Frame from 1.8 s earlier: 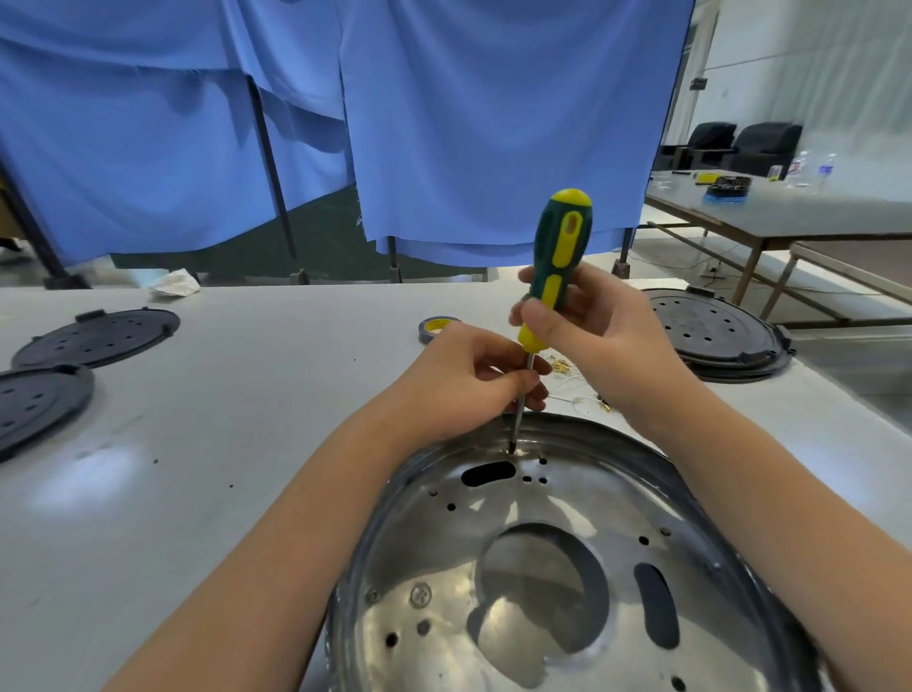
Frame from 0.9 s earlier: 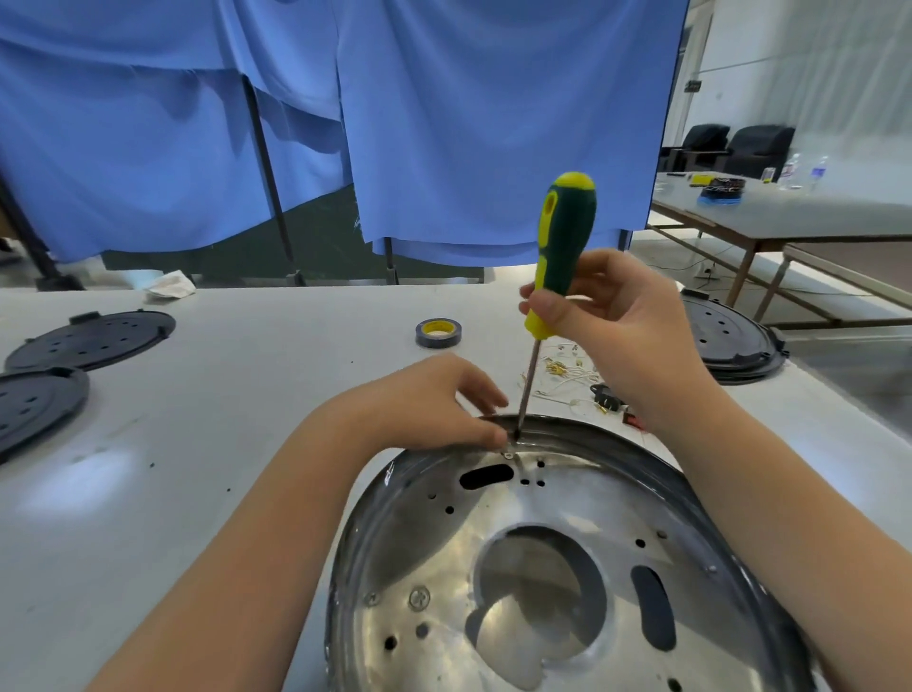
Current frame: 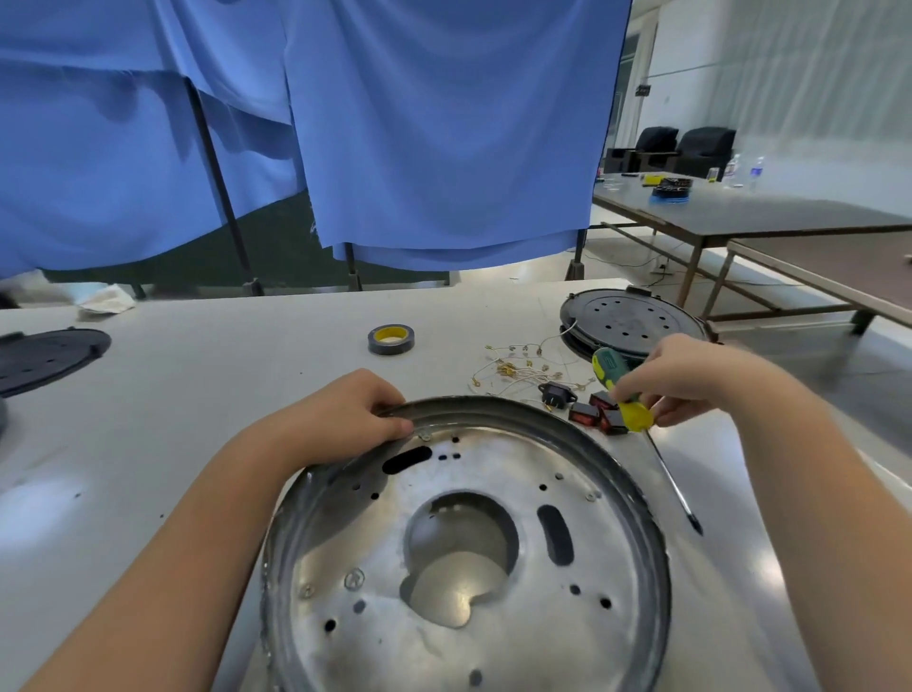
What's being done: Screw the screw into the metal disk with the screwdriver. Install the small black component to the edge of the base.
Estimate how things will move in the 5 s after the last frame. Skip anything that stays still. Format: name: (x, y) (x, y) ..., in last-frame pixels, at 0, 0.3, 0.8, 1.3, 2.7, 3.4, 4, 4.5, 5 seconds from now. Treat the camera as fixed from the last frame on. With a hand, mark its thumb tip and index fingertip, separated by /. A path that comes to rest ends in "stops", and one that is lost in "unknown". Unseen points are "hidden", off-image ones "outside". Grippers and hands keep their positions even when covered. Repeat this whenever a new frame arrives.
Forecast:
green and yellow screwdriver: (634, 414) (673, 432) (667, 442) (673, 442) (791, 531) stops
round black base with metal disk: (465, 556) (460, 544) (461, 532) (460, 505) (399, 425) (363, 483) (428, 432) (462, 525) (462, 527)
left hand: (413, 421)/(384, 442) (406, 405)/(392, 431) (402, 388)/(388, 410) (386, 367)/(385, 390) (316, 348)/(346, 421) (248, 377)/(253, 397) (313, 361)/(328, 374) (343, 427)/(345, 442) (369, 422)/(349, 399)
right hand: (610, 398)/(636, 398) (657, 425)/(683, 419) (622, 421)/(673, 417) (626, 415)/(674, 413) (520, 435)/(450, 326) (486, 460)/(512, 328) (555, 406)/(539, 325) (559, 423)/(479, 357) (531, 424)/(454, 380)

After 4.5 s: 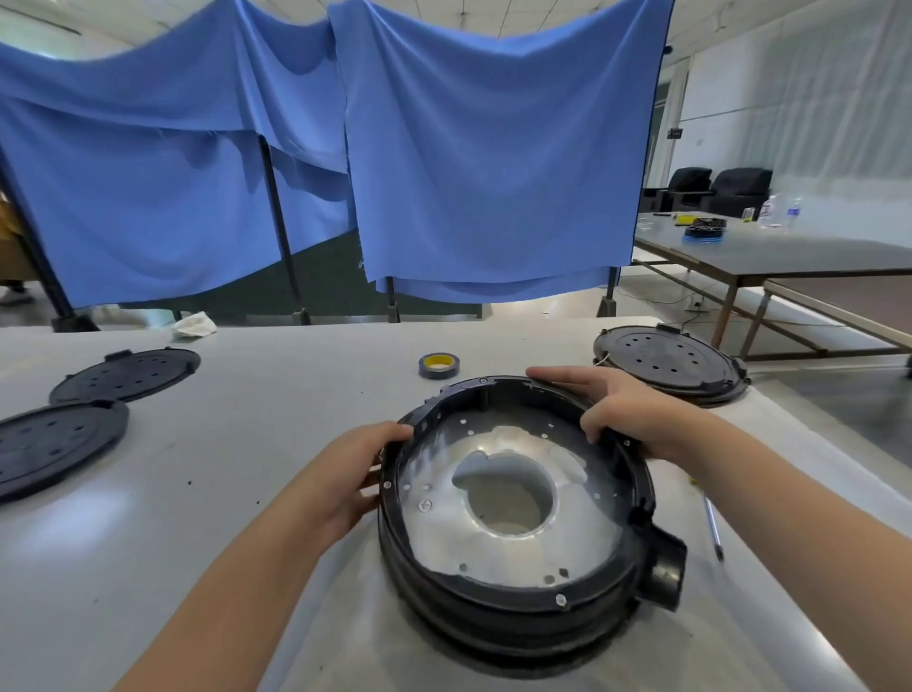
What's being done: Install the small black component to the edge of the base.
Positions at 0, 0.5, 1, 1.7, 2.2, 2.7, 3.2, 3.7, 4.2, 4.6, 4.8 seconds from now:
round black base with metal disk: (513, 517) (511, 525) (502, 526) (498, 546) (487, 525) (502, 526) (519, 546) (502, 540) (542, 552) stops
small black and red switch: hidden hidden (643, 446) (638, 443) (602, 414) (584, 420) (543, 451) (517, 488) (501, 540) (501, 530) (498, 520)
left hand: (413, 433)/(414, 445) (432, 432)/(412, 413) (429, 428)/(436, 408) (434, 444)/(439, 444) (412, 426)/(420, 426) (415, 436)/(411, 451) (428, 449)/(417, 445) (411, 449)/(411, 440) (449, 455)/(450, 436) (457, 603)/(483, 509) (476, 627)/(470, 567)
right hand: (594, 439)/(526, 380) (569, 441)/(502, 400) (642, 412)/(610, 392) (631, 450)/(628, 425) (614, 407)/(586, 391) (592, 407)/(567, 402) (547, 435)/(521, 439) (524, 473)/(498, 478) (509, 508)/(474, 520) (509, 504)/(477, 513) (508, 499)/(472, 514)

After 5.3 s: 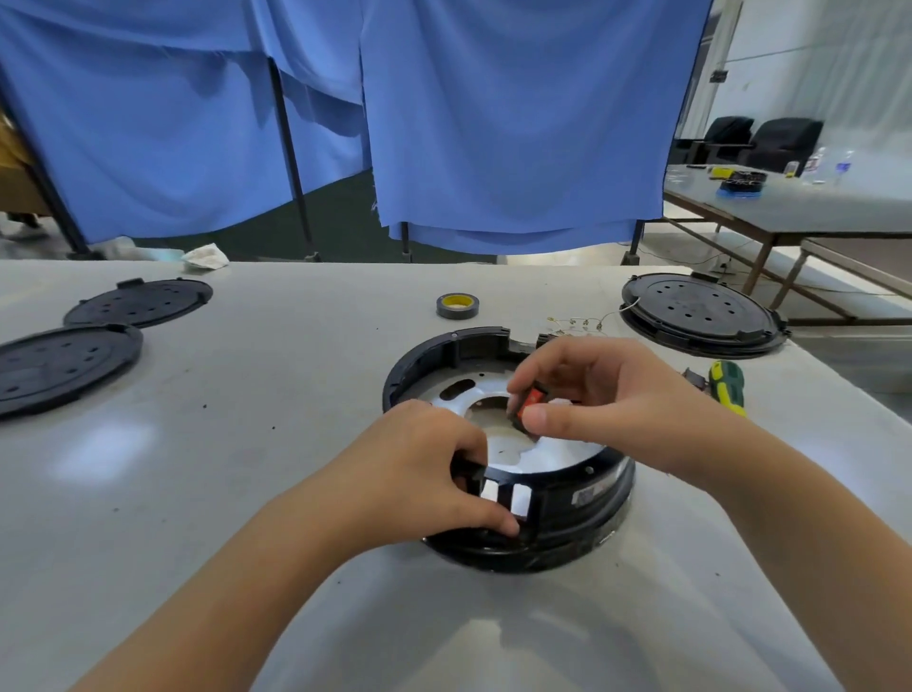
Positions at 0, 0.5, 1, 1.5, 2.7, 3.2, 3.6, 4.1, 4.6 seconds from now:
small black and red switch: (530, 410) (538, 433) (534, 433) (561, 444) (569, 523) (565, 514) (563, 512) (558, 506) (559, 494)
left hand: (526, 530)/(461, 489) (568, 507)/(537, 476) (551, 464)/(518, 454) (561, 499)/(526, 454) (544, 498)/(511, 486) (542, 494)/(511, 488) (548, 500)/(516, 493) (548, 504)/(508, 494) (543, 505)/(494, 491)
right hand: (523, 421)/(510, 397) (529, 449)/(512, 407) (543, 458)/(518, 405) (559, 479)/(558, 406) (569, 536)/(560, 493) (574, 532)/(554, 472) (565, 524)/(557, 483) (554, 533)/(554, 493) (561, 511)/(559, 458)

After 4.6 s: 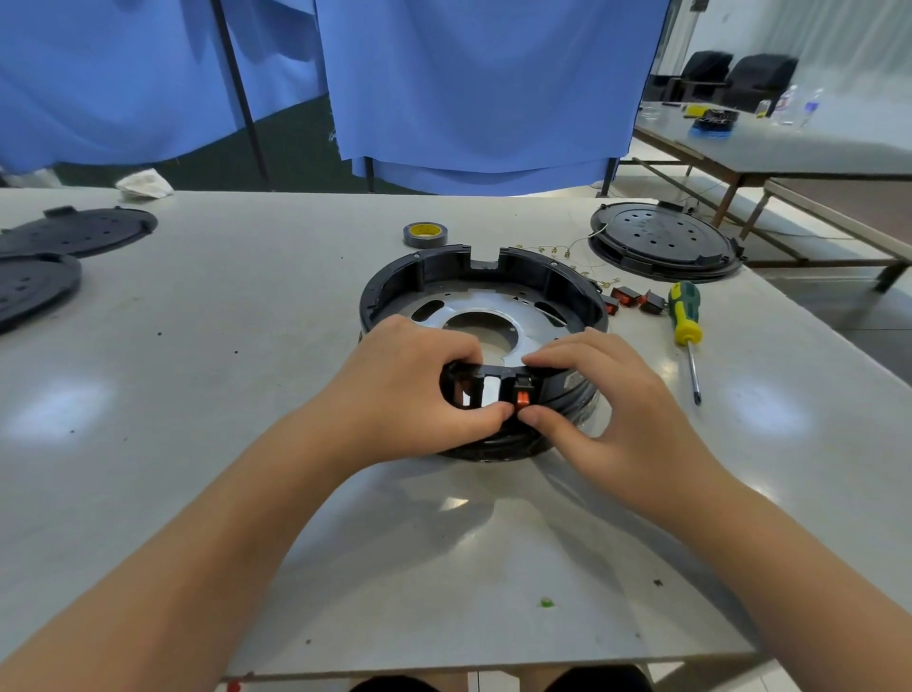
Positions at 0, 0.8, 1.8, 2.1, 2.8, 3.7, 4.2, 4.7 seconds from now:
round black base with metal disk: (483, 348) (484, 347) (484, 347) (484, 347) (466, 331) stops
small black and red switch: (523, 395) (521, 394) (521, 394) (523, 391) (547, 357) stops
small black and red switch: (610, 304) (610, 304) (610, 304) (610, 304) hidden (605, 303) (596, 299) (556, 307)
left hand: (507, 404)/(461, 396) (509, 388)/(454, 396) (509, 375)/(447, 393) (511, 374)/(447, 394) (531, 377)/(488, 378) (497, 376)/(483, 370) (497, 379)/(491, 374) (514, 369)/(507, 352)
right hand: (524, 410)/(523, 362) (529, 382)/(526, 370) (528, 379)/(523, 369) (531, 375)/(526, 366) (552, 284)/(538, 286) (611, 313)/(604, 274) (610, 284)/(589, 280) (566, 307)/(534, 287)

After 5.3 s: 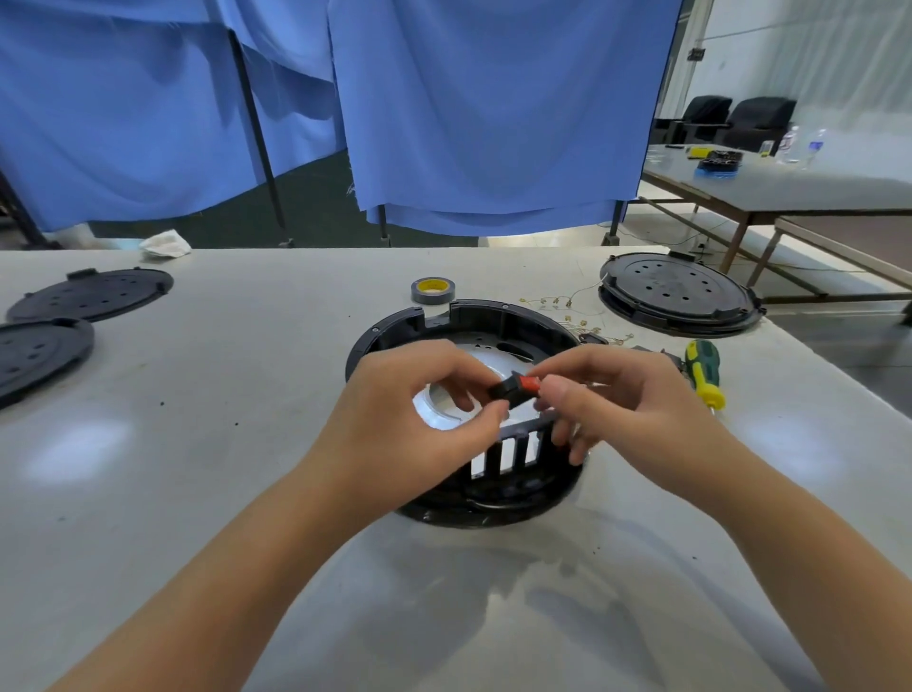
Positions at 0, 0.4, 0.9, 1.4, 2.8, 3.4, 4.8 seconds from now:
small black and red switch: (516, 388) (537, 421) (556, 457) (546, 463) (541, 455) stops
left hand: (498, 405)/(505, 388) (533, 442)/(521, 410) (526, 473)/(528, 431) (532, 476)/(530, 430) (536, 451)/(559, 396) (527, 442)/(548, 420) (526, 453)/(540, 417)
right hand: (540, 388)/(524, 382) (540, 429)/(540, 397) (557, 474)/(571, 442) (543, 485)/(555, 464) (547, 438)/(538, 417) (545, 435)/(542, 418) (640, 359)/(632, 352)

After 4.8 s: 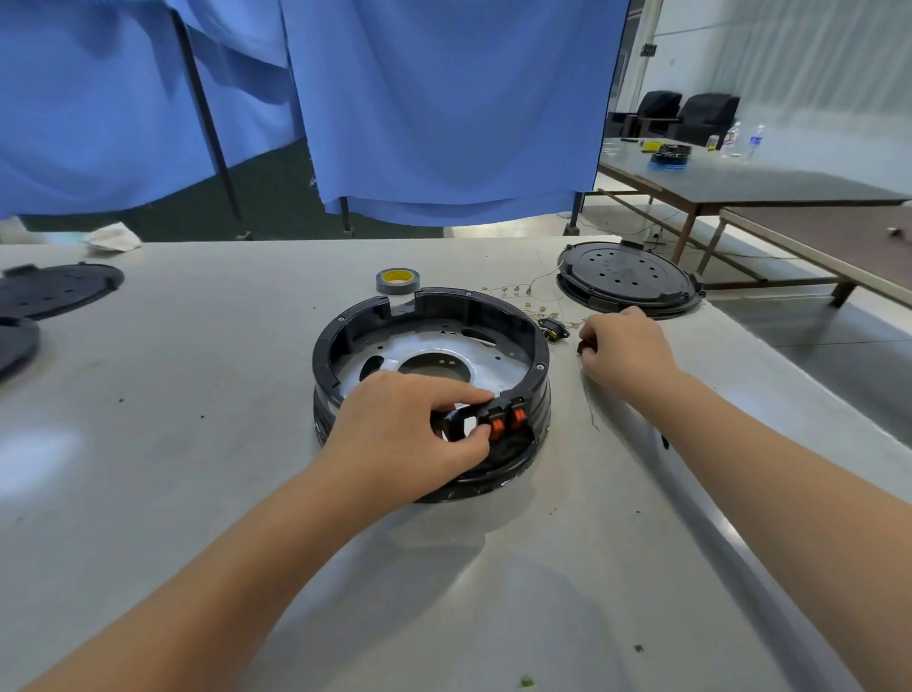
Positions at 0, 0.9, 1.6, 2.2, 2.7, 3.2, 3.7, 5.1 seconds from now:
small black and red switch: (589, 344) (485, 353) (480, 369) (467, 386) (482, 450) (481, 449) (475, 448) (470, 439)
left hand: (487, 427)/(499, 394) (503, 411)/(494, 389) (471, 374)/(488, 366) (454, 353)/(463, 400) (432, 404)/(482, 409) (432, 405)/(481, 408) (443, 416)/(485, 407) (468, 441)/(453, 416)
right hand: (593, 340)/(587, 334) (502, 343)/(480, 329) (486, 391)/(471, 357) (472, 414)/(468, 357) (490, 475)/(484, 432) (489, 470)/(478, 428) (487, 461)/(477, 427) (475, 423)/(470, 411)

